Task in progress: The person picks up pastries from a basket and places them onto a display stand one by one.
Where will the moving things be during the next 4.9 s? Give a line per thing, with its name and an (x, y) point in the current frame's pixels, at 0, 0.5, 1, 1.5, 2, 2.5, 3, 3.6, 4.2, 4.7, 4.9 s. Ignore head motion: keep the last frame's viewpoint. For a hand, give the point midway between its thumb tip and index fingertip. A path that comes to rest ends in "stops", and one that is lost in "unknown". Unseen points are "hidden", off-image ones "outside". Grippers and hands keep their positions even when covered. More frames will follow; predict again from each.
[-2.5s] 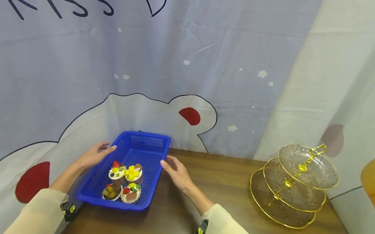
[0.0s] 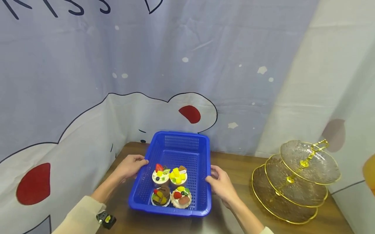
blue plastic basket: (174, 172) (197, 175) (205, 178) stops
cream cupcake with strawberry and pink wafer: (182, 198) (182, 198) (182, 198) (182, 198) (182, 198) (182, 198) (182, 198) (209, 202) stops
left hand: (147, 161) (168, 162) (175, 164) (175, 162) (176, 155) stops
right hand: (204, 171) (226, 176) (234, 178) (235, 178) (221, 176) (208, 192) (206, 196) (203, 199) (204, 201) (203, 198) (203, 198)

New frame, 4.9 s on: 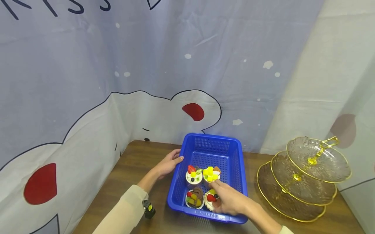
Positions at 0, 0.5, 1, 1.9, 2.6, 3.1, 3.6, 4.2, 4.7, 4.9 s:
cream cupcake with strawberry and pink wafer: (213, 200) (212, 200) (215, 192) (229, 183) (257, 165) (285, 154) (305, 152) (312, 155) stops
right hand: (208, 197) (210, 196) (211, 189) (226, 181) (253, 162) (281, 154) (303, 153) (310, 155) stops

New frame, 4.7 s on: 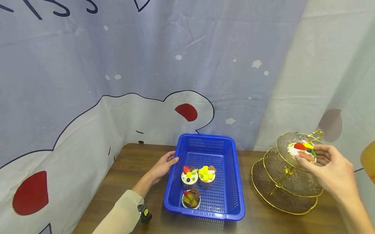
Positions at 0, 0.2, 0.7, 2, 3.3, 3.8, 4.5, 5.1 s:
chocolate cupcake with fruit and swirl: (191, 199) (191, 199) (191, 199) (191, 199) (192, 198) (201, 192) (230, 176) (283, 155)
right hand: (300, 151) (301, 151) (304, 151) (193, 189) (190, 199) (199, 193) (226, 178) (279, 158)

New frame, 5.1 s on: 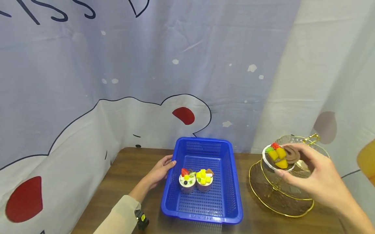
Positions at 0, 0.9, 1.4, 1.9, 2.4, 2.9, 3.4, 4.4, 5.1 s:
chocolate cupcake with fruit and swirl: (279, 157) (316, 147) (334, 142) (322, 146) (318, 148) stops

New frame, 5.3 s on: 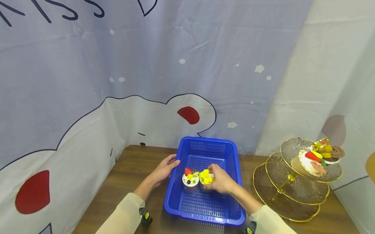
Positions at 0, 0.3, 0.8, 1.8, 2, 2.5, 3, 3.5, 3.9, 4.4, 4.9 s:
cupcake with yellow mango cubes: (207, 179) (207, 178) (207, 176) (256, 172) (262, 174) (279, 177) (288, 172) (285, 171) (285, 172) (285, 175) (285, 175)
right hand: (203, 178) (204, 179) (206, 176) (251, 170) (257, 173) (276, 176) (282, 170) (285, 171) (285, 172) (291, 187) (240, 185)

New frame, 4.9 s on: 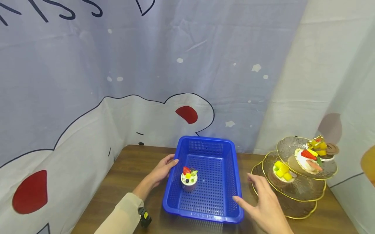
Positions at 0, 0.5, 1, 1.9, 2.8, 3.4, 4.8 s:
white cupcake with strawberry and blueberry: (189, 178) (189, 178) (188, 178) (195, 172) (263, 179) (302, 196) (312, 184)
right hand: (238, 184) (195, 174) (185, 174) (192, 173) (259, 177) (299, 193) (309, 178)

